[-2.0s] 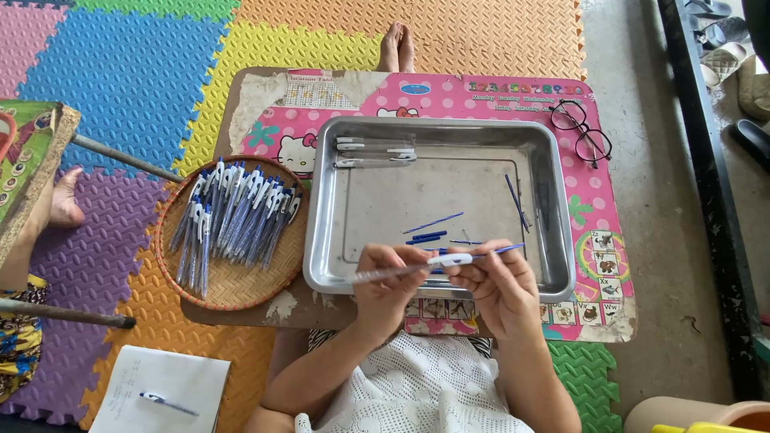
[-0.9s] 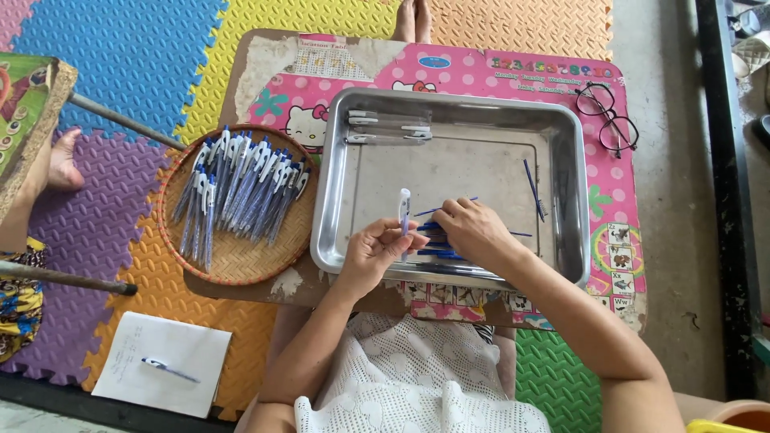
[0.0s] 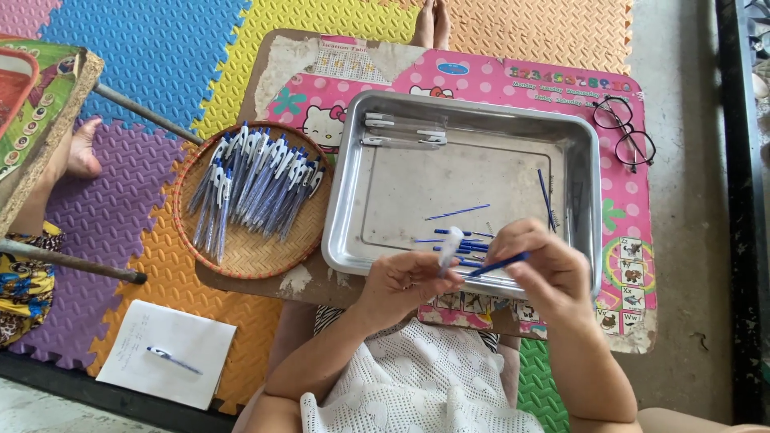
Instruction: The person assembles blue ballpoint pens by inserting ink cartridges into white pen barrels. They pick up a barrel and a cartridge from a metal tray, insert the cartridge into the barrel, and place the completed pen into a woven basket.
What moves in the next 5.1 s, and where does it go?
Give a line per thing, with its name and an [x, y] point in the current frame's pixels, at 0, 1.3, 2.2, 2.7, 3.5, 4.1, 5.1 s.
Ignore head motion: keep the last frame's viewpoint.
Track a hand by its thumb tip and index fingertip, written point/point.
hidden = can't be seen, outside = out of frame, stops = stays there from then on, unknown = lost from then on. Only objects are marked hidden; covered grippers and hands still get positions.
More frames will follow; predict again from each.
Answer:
clear pen barrel with white clip: [449, 253] [480, 275] [484, 285] [475, 270] [461, 286] [468, 291] [439, 262]
dark blue pen plunger: [498, 263] [512, 240] [503, 246] [498, 249] [504, 268] [507, 281] hidden
left hand: [450, 286]/[458, 266] [463, 318]/[481, 294] [469, 323]/[488, 299] [458, 294]/[468, 273] [447, 301]/[457, 282] [453, 302]/[466, 281] [428, 276]/[439, 263]
right hand: [507, 264]/[500, 255] [538, 255]/[520, 222] [516, 276]/[507, 249] [460, 281]/[452, 258] [498, 265]/[465, 267] [469, 292]/[456, 277] [471, 292]/[480, 238]

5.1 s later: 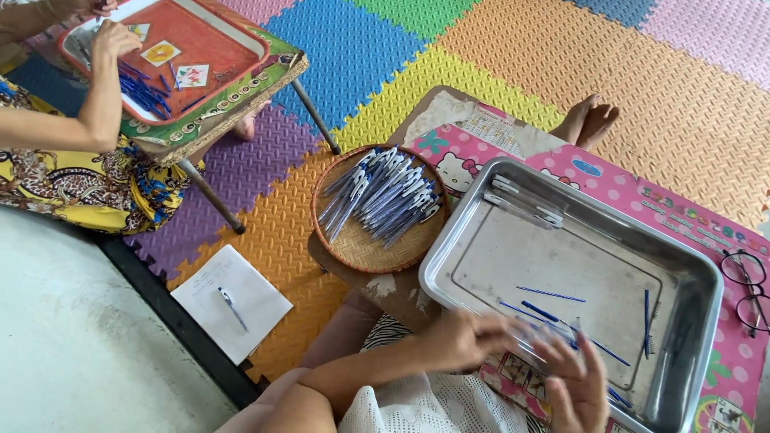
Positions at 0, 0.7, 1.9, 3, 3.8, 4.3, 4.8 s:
clear pen barrel with white clip: [532, 336] [348, 198] [370, 196] hidden hidden hidden hidden
thin blue ink cartridge: [551, 295] [551, 295] [551, 292] [706, 411] [687, 413] [668, 406] [632, 383]
left hand: [515, 344]/[529, 337] [353, 213]/[351, 197] [373, 209]/[378, 196] [580, 322]/[578, 324] [582, 332]/[593, 329] [579, 340]/[589, 340] [580, 351]/[590, 349]
right hand: [551, 379]/[579, 331] [606, 364]/[606, 339] [576, 315]/[569, 295] [695, 408]/[696, 397] outside/[689, 419] [690, 428]/[673, 410] [656, 403]/[635, 382]

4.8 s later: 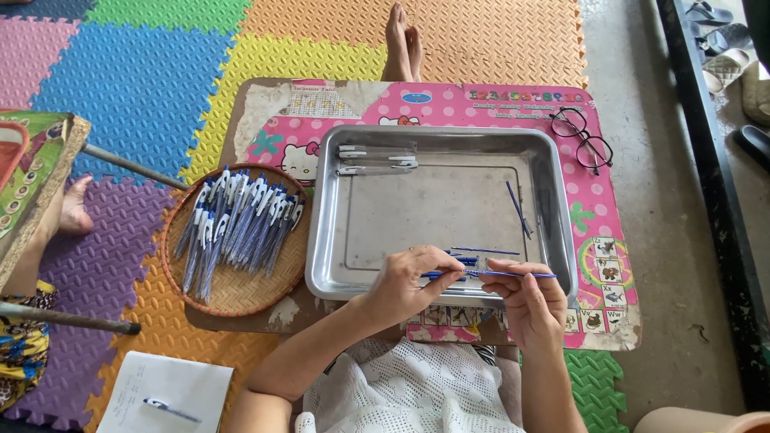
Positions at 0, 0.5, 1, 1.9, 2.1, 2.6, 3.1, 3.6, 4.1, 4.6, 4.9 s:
clear pen barrel with white clip: [373, 171] [373, 171] [395, 169] [425, 271] [438, 272] [384, 257] [374, 249] [407, 258] [438, 284] [443, 305] [450, 312]
thin blue ink cartridge: [511, 274] [539, 251] [539, 254] [499, 268] [502, 270] hidden hidden hidden hidden hidden hidden
dark blue pen plunger: hidden hidden hidden hidden hidden [457, 260] [461, 255] [441, 274] [471, 275] [496, 273] [497, 278]
left hand: [457, 275]/[463, 270] [411, 197]/[418, 190] [394, 188]/[396, 171] [432, 279]/[428, 263] [378, 262]/[391, 235] [385, 268]/[393, 252] [373, 256]/[381, 242] [407, 268]/[417, 256] [434, 314]/[441, 293] [438, 323]/[446, 302] [441, 330]/[451, 311]
right hand: [533, 280]/[513, 272] [553, 258]/[541, 247] [550, 261]/[539, 250] [501, 274]/[484, 267] [501, 276]/[486, 266] [484, 246]/[477, 237] [477, 266]/[469, 249] [459, 287]/[453, 274] [497, 272]/[484, 261] [524, 272]/[516, 261] [509, 272]/[507, 262]

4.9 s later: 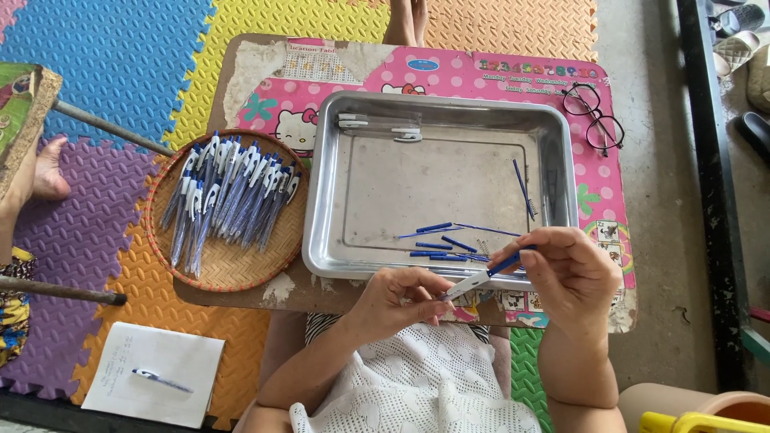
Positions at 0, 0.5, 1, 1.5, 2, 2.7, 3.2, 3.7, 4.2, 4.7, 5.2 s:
clear pen barrel with white clip: [454, 292] [456, 282] [459, 281] [467, 263] [455, 260] [475, 269] [325, 244] [211, 218] stops
dark blue pen plunger: [510, 260] [486, 247] [491, 244] [496, 241] [499, 238] [519, 257] hidden hidden hidden hidden hidden
thin blue ink cartridge: [488, 230] [488, 230] [488, 230] [488, 230] [488, 230] [488, 230] [488, 230] [488, 230] [488, 230] [479, 227] [576, 235]
left hand: [444, 310]/[455, 292] [457, 306]/[464, 285] [457, 311]/[461, 285] [451, 284]/[456, 268] [443, 275]/[448, 261] [451, 283]/[456, 260] [341, 231]/[344, 222] [212, 232]/[201, 219] [371, 228]/[370, 225] [410, 246]/[411, 242] [476, 235]/[481, 229]
right hand: [521, 254]/[520, 243] [492, 256]/[483, 235] [491, 271]/[483, 245] [448, 273]/[455, 220] [500, 261]/[452, 233] [476, 280]/[470, 259] [490, 240]/[492, 204] [495, 237]/[489, 215] [495, 235]/[488, 216] [477, 246]/[475, 226] [572, 235]/[573, 229]

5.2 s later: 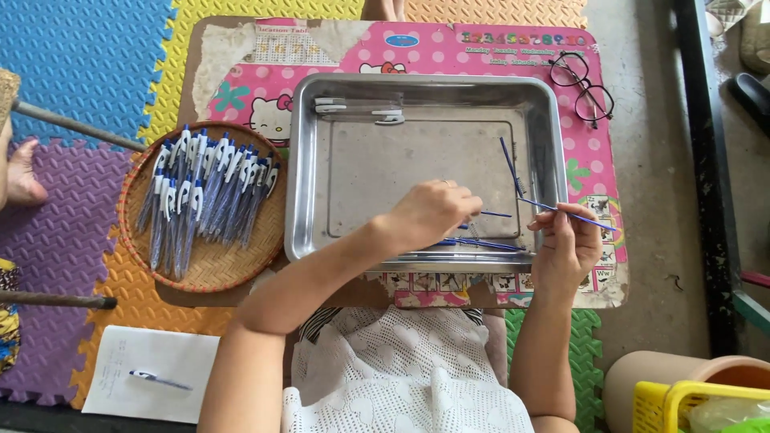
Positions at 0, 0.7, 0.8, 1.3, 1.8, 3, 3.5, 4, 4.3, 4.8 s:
clear pen barrel with white clip: [366, 113] [366, 113] [366, 113] [366, 113] [366, 113] [366, 113] [388, 111] [434, 219] [435, 237] [438, 257]
thin blue ink cartridge: [568, 214] [560, 224] [542, 234] [521, 247] [518, 249] [531, 219] [523, 220] [539, 232] [545, 232] [526, 231]
left hand: [466, 220]/[470, 214] [459, 223]/[466, 221] [446, 234]/[455, 227] [441, 249]/[447, 238] [440, 248]/[445, 237] [394, 174]/[396, 165] [362, 137]/[375, 118] [424, 244]/[435, 215] [419, 245]/[435, 226] [414, 273]/[436, 259]
right hand: [563, 216]/[565, 209] [556, 225]/[550, 219] [540, 239]/[541, 229] [521, 251]/[526, 246] [518, 254]/[524, 248] [540, 226]/[537, 215] [535, 226]/[531, 215] [553, 240]/[556, 228] [557, 242]/[561, 230] [519, 238]/[520, 229]

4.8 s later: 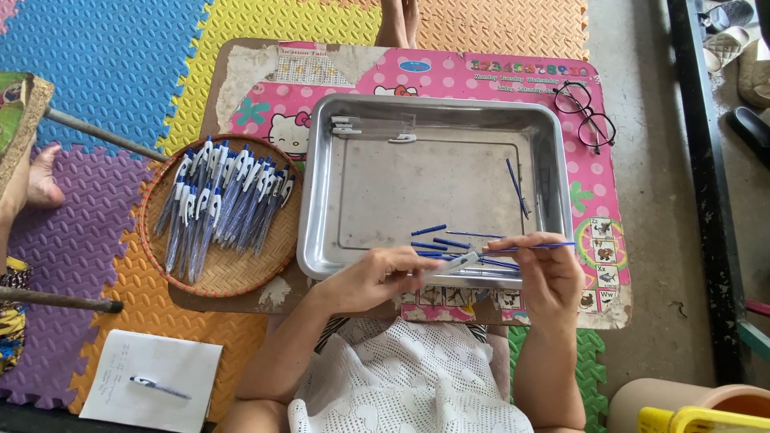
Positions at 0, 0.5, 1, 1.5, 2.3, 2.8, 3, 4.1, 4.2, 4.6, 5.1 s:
clear pen barrel with white clip: [445, 267] [436, 253] [393, 215] [398, 220] [442, 271] [450, 289] [455, 293] [461, 296] [461, 298] [462, 302] [463, 275]
thin blue ink cartridge: [529, 247] [459, 227] hidden hidden hidden hidden hidden hidden hidden hidden hidden
dark blue pen plunger: [451, 243] [451, 243] [451, 243] [454, 242] [474, 262] [520, 250] [528, 249] [499, 250] [500, 253] [495, 249] [489, 245]
left hand: [420, 283]/[442, 270] [418, 282]/[438, 258] [387, 237]/[398, 204] [393, 238]/[400, 206] [435, 302]/[446, 275] [433, 313]/[451, 297] [433, 316]/[451, 298] [445, 325]/[463, 304] [445, 325]/[463, 304] [447, 326]/[462, 308] [448, 299]/[454, 277]
right hand: [523, 252]/[524, 244] [460, 237]/[463, 203] [527, 226]/[520, 213] [475, 248]/[470, 237] [466, 274]/[457, 266] [541, 252]/[519, 243] [551, 252]/[528, 242] [504, 274]/[496, 237] [507, 274]/[498, 240] [500, 280]/[492, 248] [458, 286]/[496, 223]

